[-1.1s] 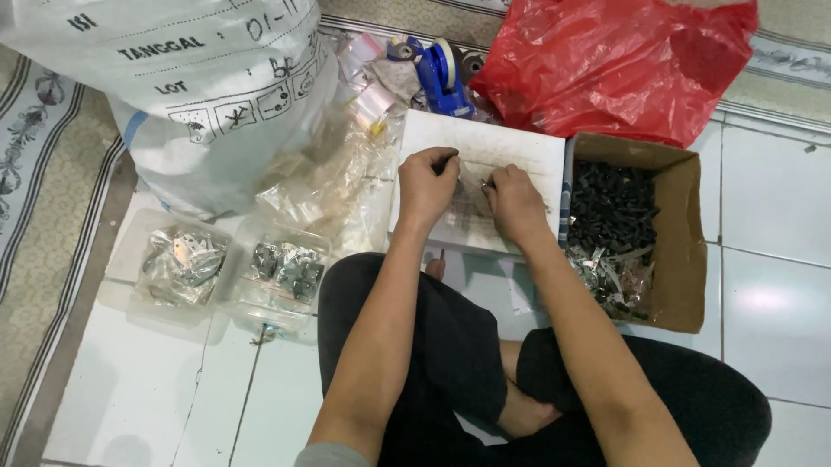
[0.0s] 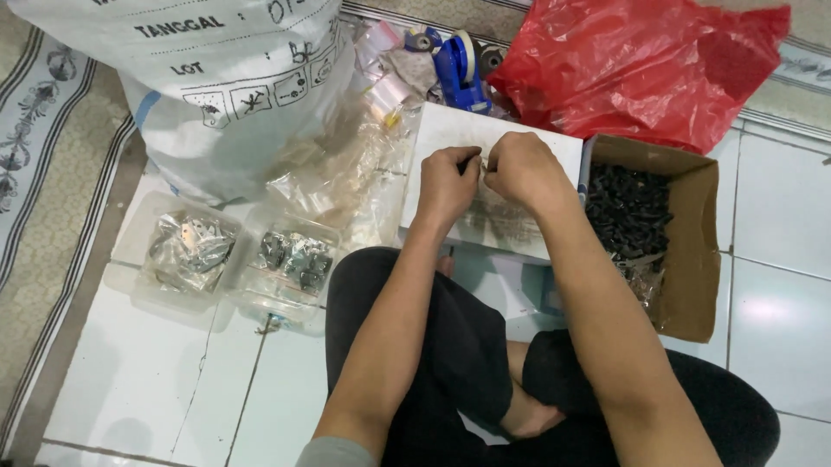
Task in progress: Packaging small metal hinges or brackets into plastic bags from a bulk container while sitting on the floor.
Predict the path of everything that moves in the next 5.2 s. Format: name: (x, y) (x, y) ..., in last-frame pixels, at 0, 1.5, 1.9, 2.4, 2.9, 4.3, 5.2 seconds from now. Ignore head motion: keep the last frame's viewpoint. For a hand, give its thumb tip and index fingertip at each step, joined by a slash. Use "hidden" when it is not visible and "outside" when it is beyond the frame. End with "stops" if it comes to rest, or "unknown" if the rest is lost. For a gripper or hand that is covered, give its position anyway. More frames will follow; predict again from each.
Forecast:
small clear plastic bag of metal parts: (480, 184) (481, 185) (481, 186) (485, 184) (550, 202) (662, 337) (551, 202)
left hand: (475, 157)/(480, 149) (469, 159)/(474, 154) (470, 159)/(474, 152) (473, 161)/(477, 152) (540, 187)/(544, 180) (635, 285)/(631, 275) (538, 195)/(534, 184)
right hand: (495, 178)/(491, 171) (488, 167)/(486, 164) (488, 171)/(482, 160) (497, 179)/(492, 169) (562, 189)/(563, 178) (733, 333)/(704, 327) (581, 198)/(579, 200)

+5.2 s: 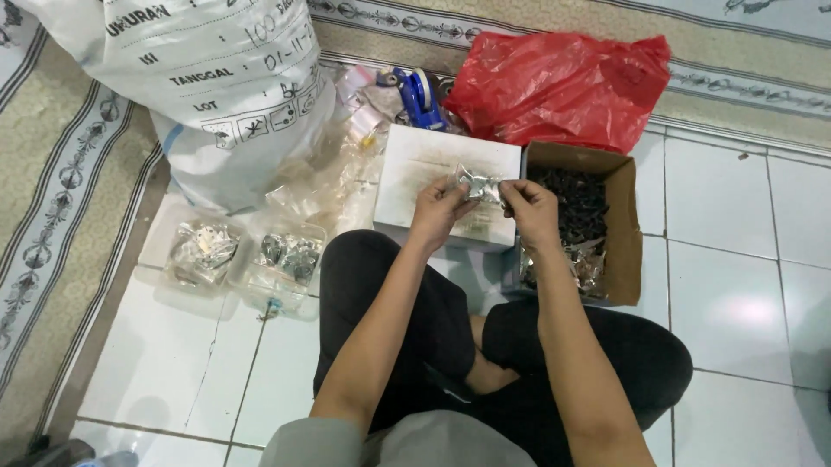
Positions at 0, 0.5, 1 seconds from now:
left hand: (468, 182)/(467, 176) (457, 215)/(460, 182) (469, 213)/(463, 187)
right hand: (502, 184)/(503, 186) (475, 213)/(479, 179) (468, 208)/(469, 186)

